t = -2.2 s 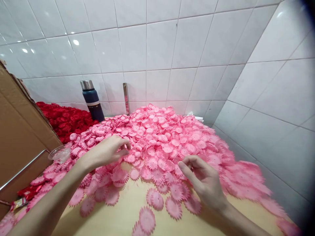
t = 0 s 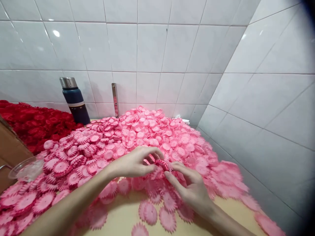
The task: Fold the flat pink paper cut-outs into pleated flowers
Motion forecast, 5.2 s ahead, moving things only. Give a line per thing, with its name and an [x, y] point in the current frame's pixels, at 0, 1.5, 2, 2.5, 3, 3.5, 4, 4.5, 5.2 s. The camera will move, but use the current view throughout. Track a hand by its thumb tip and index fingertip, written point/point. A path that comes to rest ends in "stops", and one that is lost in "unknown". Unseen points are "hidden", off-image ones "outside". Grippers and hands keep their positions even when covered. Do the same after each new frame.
stack of pink pleated paper cut-outs: [162, 165] [170, 164] [168, 165] [170, 175] [166, 163] [168, 168] [159, 155] [162, 158] [165, 163]
right hand: [166, 174]/[164, 174] [173, 167]/[170, 167] [173, 168]/[171, 170] [172, 173]/[169, 175] [171, 169]/[171, 168] [172, 173]/[170, 173] [178, 168]/[172, 173] [175, 169]/[171, 173] [174, 171]/[169, 175]

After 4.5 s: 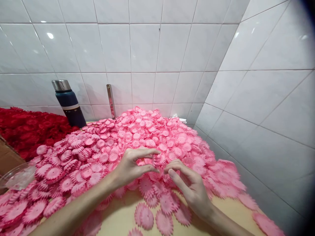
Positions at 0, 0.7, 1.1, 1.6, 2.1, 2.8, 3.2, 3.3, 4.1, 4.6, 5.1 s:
stack of pink pleated paper cut-outs: [157, 161] [160, 166] [161, 169] [161, 170] [161, 171] [161, 171] [158, 163] [156, 160] [154, 186] [156, 176] [157, 177]
left hand: [159, 170]/[162, 154] [162, 173]/[166, 164] [165, 173]/[168, 169] [163, 179]/[169, 165] [163, 179]/[168, 171] [165, 181]/[168, 179] [164, 171]/[163, 162] [163, 168]/[162, 160] [159, 195]/[157, 180] [158, 181]/[155, 170] [161, 181]/[161, 178]
right hand: [170, 171]/[166, 176] [169, 174]/[164, 178] [169, 173]/[164, 175] [169, 174]/[165, 177] [167, 179]/[165, 178] [167, 175]/[166, 179] [170, 171]/[171, 176] [170, 171]/[171, 176] [160, 191]/[159, 196] [162, 183]/[161, 187] [163, 181]/[162, 185]

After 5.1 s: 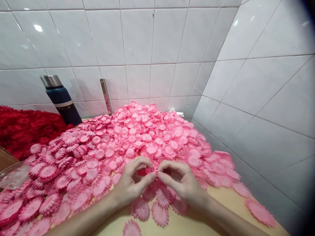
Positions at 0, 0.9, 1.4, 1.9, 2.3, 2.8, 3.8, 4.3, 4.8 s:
left hand: [156, 174]/[156, 171] [147, 171]/[150, 170] [151, 174]/[154, 178] [150, 172]/[153, 176] [151, 173]/[154, 178] [153, 176]/[156, 178] [152, 175]/[155, 180] [151, 174]/[154, 180] [145, 173]/[149, 178]
right hand: [158, 175]/[157, 178] [158, 175]/[158, 179] [155, 178]/[154, 182] [156, 175]/[154, 181] [156, 175]/[153, 181] [156, 175]/[154, 181] [156, 175]/[153, 180] [155, 175]/[153, 181] [162, 168]/[163, 175]

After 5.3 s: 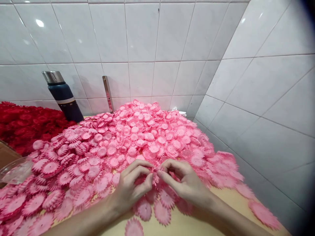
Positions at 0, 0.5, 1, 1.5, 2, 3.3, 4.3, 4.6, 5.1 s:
stack of pink pleated paper cut-outs: [155, 176] [155, 174] [150, 164] [156, 170] [153, 167] [152, 164] [157, 170] [153, 176] [155, 172]
left hand: [151, 176]/[154, 179] [149, 173]/[152, 179] [144, 160]/[148, 164] [152, 169]/[159, 170] [148, 165]/[152, 169] [148, 159]/[151, 164] [155, 176]/[155, 176] [152, 171]/[153, 174] [156, 174]/[158, 165]
right hand: [158, 173]/[162, 180] [163, 168]/[170, 177] [167, 161]/[174, 160] [159, 168]/[157, 171] [166, 155]/[166, 161] [164, 162]/[169, 159] [168, 165]/[168, 168] [180, 151]/[183, 157] [159, 164]/[161, 171]

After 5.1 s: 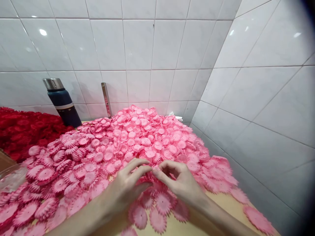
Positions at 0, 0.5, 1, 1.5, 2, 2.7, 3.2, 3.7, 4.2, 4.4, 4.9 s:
stack of pink pleated paper cut-outs: [151, 178] [153, 187] [149, 168] [149, 171] [150, 172] [150, 171] [153, 179] [146, 167] [146, 168] [149, 174] [152, 179]
left hand: [152, 180]/[153, 170] [153, 189]/[159, 180] [152, 181]/[152, 161] [152, 179]/[154, 168] [156, 180]/[156, 175] [154, 178]/[153, 165] [156, 194]/[158, 171] [155, 178]/[150, 167] [150, 177]/[149, 162] [151, 180]/[154, 167] [151, 184]/[157, 171]
right hand: [154, 170]/[157, 177] [156, 175]/[166, 180] [159, 165]/[159, 166] [155, 179]/[154, 176] [155, 179]/[155, 177] [161, 175]/[156, 177] [157, 174]/[160, 179] [158, 175]/[170, 181] [161, 165]/[165, 165] [158, 174]/[158, 173] [158, 175]/[162, 175]

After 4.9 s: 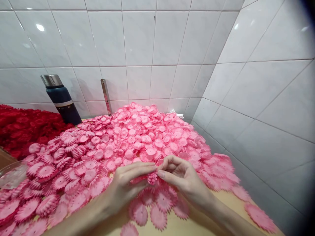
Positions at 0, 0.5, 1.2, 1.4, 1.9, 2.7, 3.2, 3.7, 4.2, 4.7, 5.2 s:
stack of pink pleated paper cut-outs: [152, 177] [146, 166] [151, 175] [151, 176] [149, 171] [152, 176] [148, 166] [153, 176] [152, 173] [151, 173] [152, 170]
left hand: [152, 181]/[158, 169] [154, 176]/[150, 159] [159, 190]/[159, 166] [159, 191]/[160, 167] [156, 183]/[155, 162] [159, 190]/[163, 166] [155, 178]/[153, 159] [161, 191]/[161, 170] [159, 188]/[157, 167] [157, 180]/[157, 171] [150, 166]/[150, 169]
right hand: [159, 173]/[163, 172] [160, 169]/[160, 168] [156, 171]/[156, 170] [155, 172]/[156, 172] [156, 169]/[157, 173] [156, 171]/[157, 173] [159, 170]/[158, 170] [157, 176]/[159, 177] [160, 174]/[154, 173] [160, 172]/[157, 173] [163, 173]/[158, 173]

